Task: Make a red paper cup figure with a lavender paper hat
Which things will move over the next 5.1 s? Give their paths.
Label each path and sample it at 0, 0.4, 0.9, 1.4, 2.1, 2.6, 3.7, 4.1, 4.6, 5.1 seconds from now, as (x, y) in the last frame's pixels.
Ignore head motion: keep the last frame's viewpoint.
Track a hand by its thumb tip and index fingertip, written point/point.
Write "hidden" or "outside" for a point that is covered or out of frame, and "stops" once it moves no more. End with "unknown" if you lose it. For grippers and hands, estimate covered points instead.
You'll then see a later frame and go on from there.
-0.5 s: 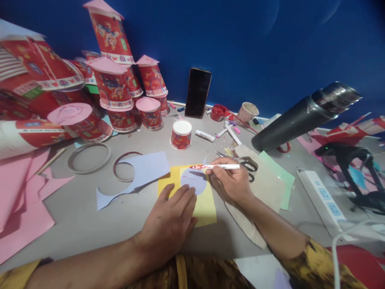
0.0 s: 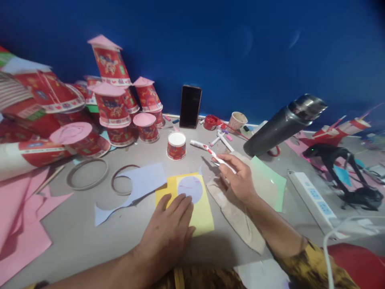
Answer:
white marker with red tip: (220, 161) (218, 147) (218, 139) (222, 146) (222, 146) (222, 146) (222, 146) (220, 143) (209, 177) (206, 190)
right hand: (220, 164)/(217, 158) (219, 152)/(214, 144) (223, 147)/(220, 144) (239, 143)/(237, 143) (239, 144)/(237, 145) (237, 144)/(234, 146) (233, 140)/(232, 143) (224, 146)/(227, 148) (210, 208)/(199, 175) (199, 189)/(195, 189)

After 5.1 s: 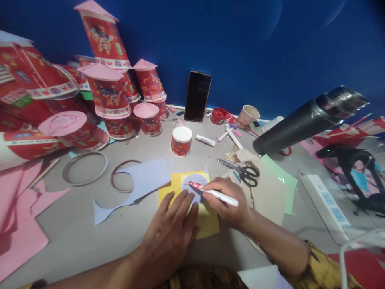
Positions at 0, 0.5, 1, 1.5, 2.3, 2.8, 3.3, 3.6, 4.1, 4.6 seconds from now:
white marker with red tip: (215, 193) (209, 195) (210, 193) (207, 195) (206, 193) (207, 194) (206, 194) (214, 192) (221, 186) (225, 182)
right hand: (206, 192)/(202, 191) (200, 195)/(196, 194) (200, 193)/(196, 191) (197, 194)/(194, 192) (197, 192)/(195, 189) (198, 192)/(196, 190) (199, 190)/(199, 188) (205, 189)/(203, 188) (211, 182)/(208, 185) (214, 178)/(214, 183)

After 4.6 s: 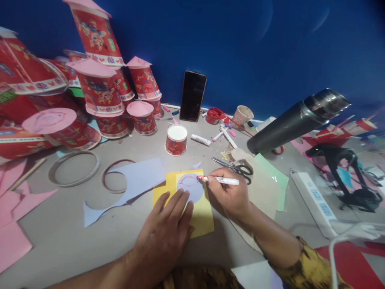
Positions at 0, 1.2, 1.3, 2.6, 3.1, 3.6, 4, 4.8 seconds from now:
white marker with red tip: (219, 180) (230, 166) (233, 163) (227, 145) stops
white marker with blue end: (229, 137) (229, 137) (229, 137) (228, 133) (232, 128) (206, 177) (209, 181) (204, 184)
right hand: (209, 177)/(208, 182) (222, 164)/(219, 165) (225, 162)/(222, 161) (229, 139)/(225, 139) (233, 138)/(232, 137) (208, 200)/(199, 176) (203, 181)/(202, 180) (196, 183)/(196, 183)

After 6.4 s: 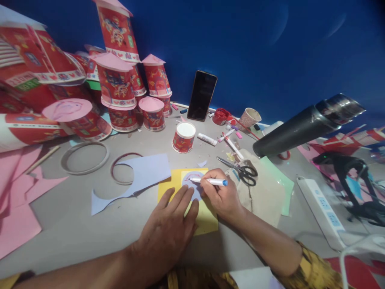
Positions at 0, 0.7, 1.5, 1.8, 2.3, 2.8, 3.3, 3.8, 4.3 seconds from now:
white marker with blue end: (209, 181) (229, 166) (231, 164) (227, 165) (220, 179) (219, 196) (213, 190) stops
left hand: (195, 218)/(196, 202) (193, 218)/(196, 203) (192, 210)/(198, 206) (192, 207)/(197, 205) (190, 209)/(194, 205) stops
right hand: (202, 180)/(202, 182) (223, 165)/(218, 163) (229, 160)/(219, 159) (224, 165)/(216, 162) (211, 179)/(210, 180) (212, 194)/(209, 193) (207, 190)/(205, 188) stops

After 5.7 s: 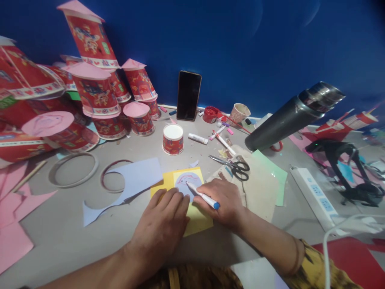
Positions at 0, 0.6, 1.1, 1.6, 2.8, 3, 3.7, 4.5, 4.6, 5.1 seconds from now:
white marker with blue end: (203, 195) (204, 194) (203, 195) (205, 193) (209, 194) (207, 195) (222, 178) (207, 170) (207, 171) (216, 168)
lavender paper circle: (188, 187) (188, 187) (188, 187) (188, 187) (189, 186) (189, 187) (190, 188) (191, 186) (190, 186) (191, 179)
left hand: (182, 212)/(187, 208) (181, 212)/(187, 207) (182, 212)/(188, 207) (182, 211)/(188, 206) (182, 212)/(188, 206) (182, 211)/(187, 206) (183, 204)/(184, 194) (182, 196)/(183, 170) (182, 196)/(182, 169) (181, 187)/(179, 168)
right hand: (195, 196)/(198, 195) (195, 196)/(197, 193) (194, 197)/(197, 194) (196, 196)/(200, 192) (199, 194)/(204, 193) (197, 195)/(202, 193) (214, 180)/(209, 176) (194, 192)/(196, 170) (195, 192)/(196, 171) (204, 183)/(204, 168)

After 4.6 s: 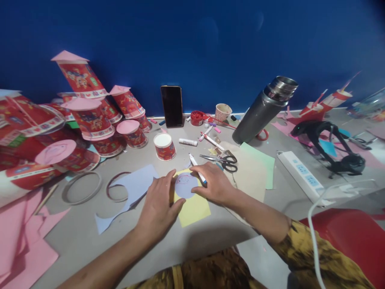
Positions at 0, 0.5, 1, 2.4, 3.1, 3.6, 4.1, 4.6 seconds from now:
white marker with blue end: (198, 169) (203, 165) (210, 157) (207, 147) stops
lavender paper circle: (186, 185) (185, 179) (182, 179) (179, 175) (193, 159) (190, 162) (189, 165) (192, 159)
left hand: (179, 195)/(176, 172) (176, 187)/(173, 171) (177, 184)/(173, 178) (174, 185)/(170, 185) (179, 194)/(172, 176) (178, 195)/(181, 191) (172, 186)/(174, 184) (185, 170)/(178, 163)
right hand: (192, 190)/(189, 171) (197, 181)/(194, 167) (202, 172)/(201, 158) (189, 182)/(195, 183) (201, 162)/(205, 167) (199, 164)/(203, 169) (197, 166)/(203, 171) (201, 163)/(203, 169)

